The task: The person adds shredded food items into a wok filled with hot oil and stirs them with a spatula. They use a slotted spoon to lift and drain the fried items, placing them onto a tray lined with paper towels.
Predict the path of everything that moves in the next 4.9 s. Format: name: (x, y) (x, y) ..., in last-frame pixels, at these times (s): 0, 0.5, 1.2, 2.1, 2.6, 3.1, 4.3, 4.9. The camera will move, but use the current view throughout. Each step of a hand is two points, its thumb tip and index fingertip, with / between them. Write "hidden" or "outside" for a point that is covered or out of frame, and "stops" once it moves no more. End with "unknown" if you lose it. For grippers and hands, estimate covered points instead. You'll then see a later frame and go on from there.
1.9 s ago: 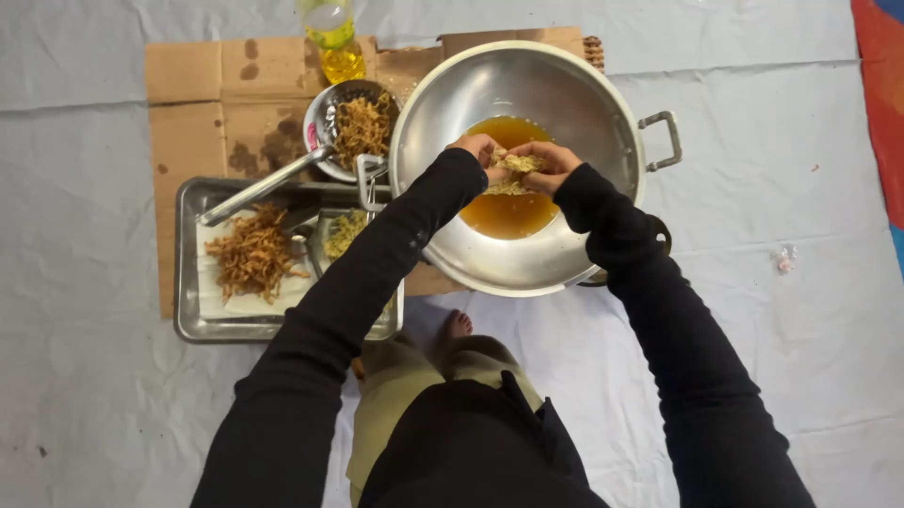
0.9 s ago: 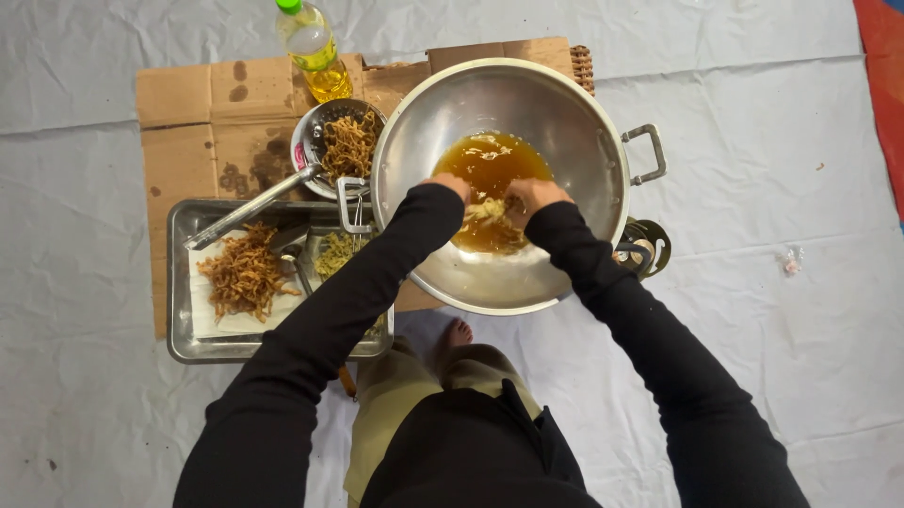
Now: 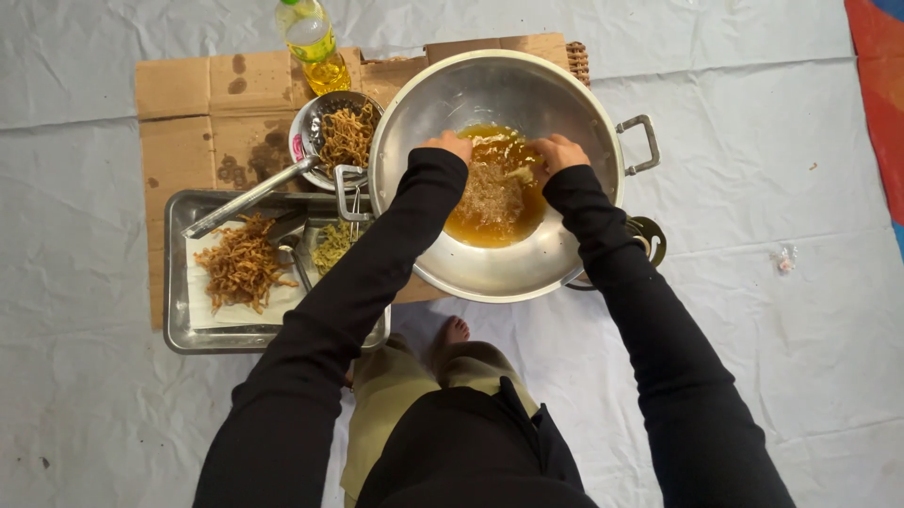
handful of pale shredded strips: (501, 178) (475, 188) stops
large steel slotted spoon: (331, 141) (331, 141) (331, 141) (318, 184) (313, 155) (206, 201) (203, 207) (205, 187)
wire mesh strainer: hidden hidden hidden (84, 216) (84, 216) (84, 216) (84, 216) (55, 158)
batch of golden fried strips: (346, 135) (346, 135) (346, 135) (326, 179) (315, 149) (202, 190) (227, 254) (227, 254)
left hand: (453, 146)/(448, 153) (453, 197)/(454, 192) (366, 238)/(366, 225) (238, 280)/(223, 277) (257, 266)/(261, 274) (176, 343)/(190, 356) (187, 353)/(177, 355) (190, 332)/(186, 334)
right hand: (534, 164)/(530, 151) (535, 184)/(540, 178) (506, 193)/(507, 183) (338, 294)/(347, 284) (332, 301)/(333, 298) (343, 338)/(351, 337) (394, 242)/(380, 238) (359, 233)/(353, 219)

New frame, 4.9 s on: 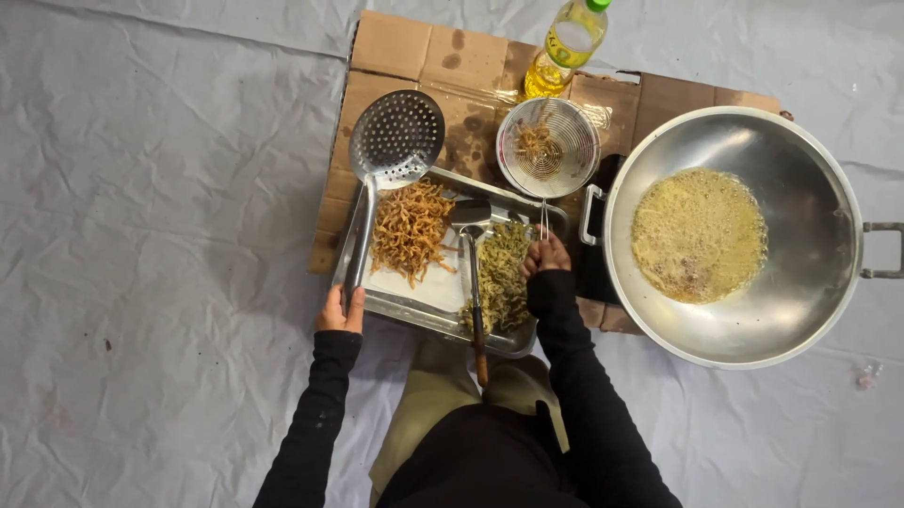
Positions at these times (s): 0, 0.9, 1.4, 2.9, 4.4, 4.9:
large steel slotted spoon: (391, 148) (353, 148) (347, 158) (389, 150) (552, 153) (553, 152)
wire mesh strainer: (547, 147) (446, 224) (416, 243) (521, 166) (572, 165) (572, 165)
metal spatula with dark handle: (475, 286) (475, 286) (475, 286) (475, 286) (487, 305) (499, 294)
small clump of golden fried strips: (535, 144) (440, 210) hidden hidden hidden hidden
left hand: (361, 287)/(349, 286) (341, 287)/(336, 290) (337, 296)/(332, 301) (358, 293)/(359, 297) (493, 235)/(471, 240) (466, 248)/(452, 229)
right hand: (539, 240)/(537, 225) (519, 306)/(517, 286) (517, 308)/(504, 284) (539, 276)/(540, 255) (467, 378)/(481, 372) (485, 358)/(488, 351)

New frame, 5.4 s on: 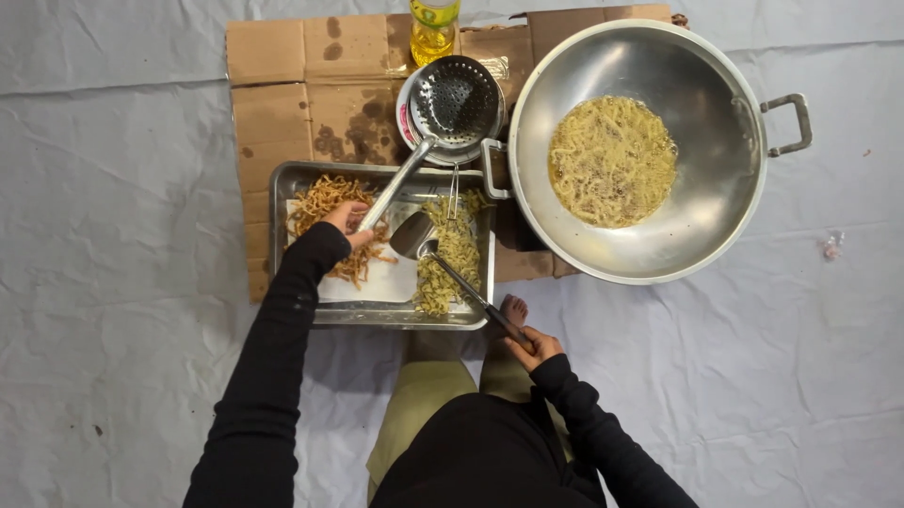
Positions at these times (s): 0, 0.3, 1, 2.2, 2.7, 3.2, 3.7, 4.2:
handful of pale shredded strips: (612, 161) (612, 161) (612, 161) (614, 161) (627, 175) (656, 180) (639, 161) (653, 167)
metal spatula with dark handle: (459, 279) (458, 263) (489, 236) (686, 181) (676, 199) (733, 242) (698, 212) (741, 157)
left hand: (373, 233)/(365, 208) (354, 191)/(347, 180) (365, 237)/(360, 219) (421, 272)/(418, 261) (381, 230)/(373, 220) (369, 223)/(359, 212) (375, 229)/(366, 219) (403, 259)/(395, 248)
right hand: (505, 341)/(516, 346) (506, 323)/(520, 331) (558, 313)/(566, 315) (733, 250)/(743, 230) (722, 264)/(728, 238) (816, 317)/(811, 288) (761, 280)/(764, 253) (790, 229)/(786, 205)

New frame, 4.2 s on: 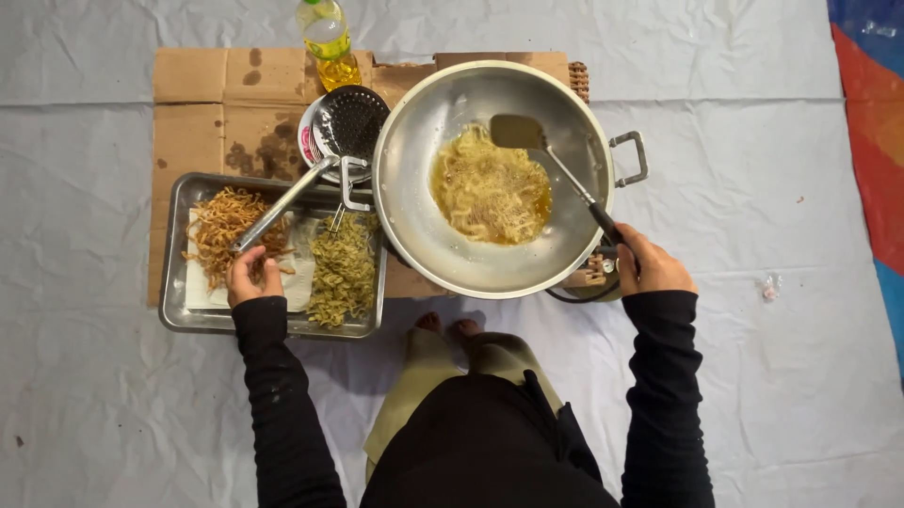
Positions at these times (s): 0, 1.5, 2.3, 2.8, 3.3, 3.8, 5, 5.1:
handful of pale shredded strips: (489, 183) (489, 183) (467, 214) (500, 195) (476, 199) stops
metal spatula with dark handle: (572, 179) (578, 177) (520, 245) (593, 185) (543, 232) (529, 233) (528, 241) (534, 230)
left hand: (270, 263)/(262, 252) (281, 284)/(276, 272) (288, 285)/(284, 275) (292, 283)/(289, 273) (292, 289)/(289, 278) (293, 287)/(289, 277) (298, 284)/(295, 275) (299, 284)/(295, 273)
right hand: (621, 249)/(618, 226) (625, 246)/(623, 217) (583, 292)/(575, 266) (636, 259)/(636, 229) (594, 284)/(591, 259) (593, 283)/(587, 256) (590, 290)/(583, 264) (594, 287)/(589, 258)

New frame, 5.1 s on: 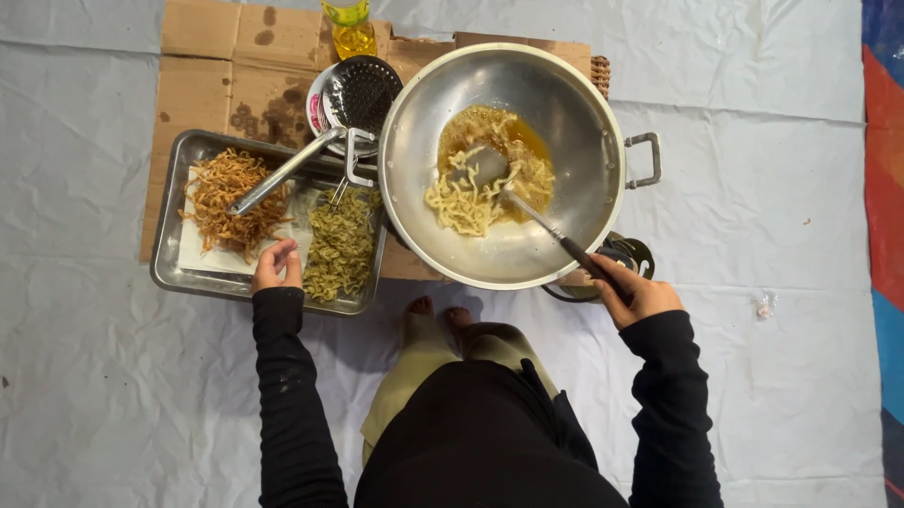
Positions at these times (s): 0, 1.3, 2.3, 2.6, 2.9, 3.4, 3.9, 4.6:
handful of pale shredded strips: (480, 183) (491, 180) (483, 191) (502, 159) (485, 173) (477, 187) (496, 171) (479, 191)
large steel slotted spoon: (355, 103) (354, 111) (419, 94) stops
metal spatula with dark handle: (538, 220) (580, 202) (550, 228) (601, 168) (553, 188) (528, 235) (604, 178) (527, 239)
left hand: (293, 252)/(291, 241) (297, 195)/(294, 211) (353, 238)/(337, 242) (360, 237)/(340, 238) (359, 241)/(339, 243) stops
right hand: (593, 284)/(590, 254) (621, 277)/(623, 250) (604, 296)/(604, 268) (627, 252)/(633, 224) (586, 257)/(586, 230) (587, 290)/(582, 263) (633, 259)/(636, 230) (588, 287)/(581, 262)

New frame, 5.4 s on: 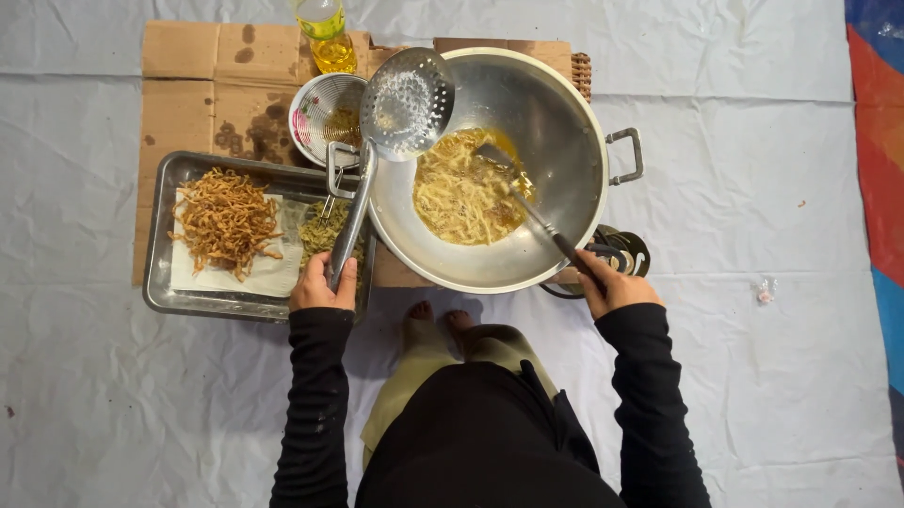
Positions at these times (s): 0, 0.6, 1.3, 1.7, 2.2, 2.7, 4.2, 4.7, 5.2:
large steel slotted spoon: (401, 113) (398, 113) (406, 114) (401, 116) (402, 117) (404, 118) (398, 118) (400, 120) (418, 132)
metal spatula with dark handle: (537, 219) (523, 231) (540, 205) (549, 179) (520, 226) (551, 224) (502, 236) (554, 213) (563, 203)
left hand: (351, 259)/(334, 262) (349, 258)/(332, 261) (354, 260)/(335, 262) (351, 264)/(335, 266) (352, 263)/(334, 265) (353, 261)/(335, 265) (350, 265)/(332, 267) (351, 265)/(334, 267) (367, 273)/(349, 274)
right hand: (580, 280)/(578, 253) (589, 297)/(585, 267) (585, 270)/(587, 245) (607, 258)/(595, 235) (589, 297)/(581, 271) (623, 296)/(617, 268) (558, 286)/(557, 264) (608, 285)/(611, 257) (602, 279)/(606, 250)

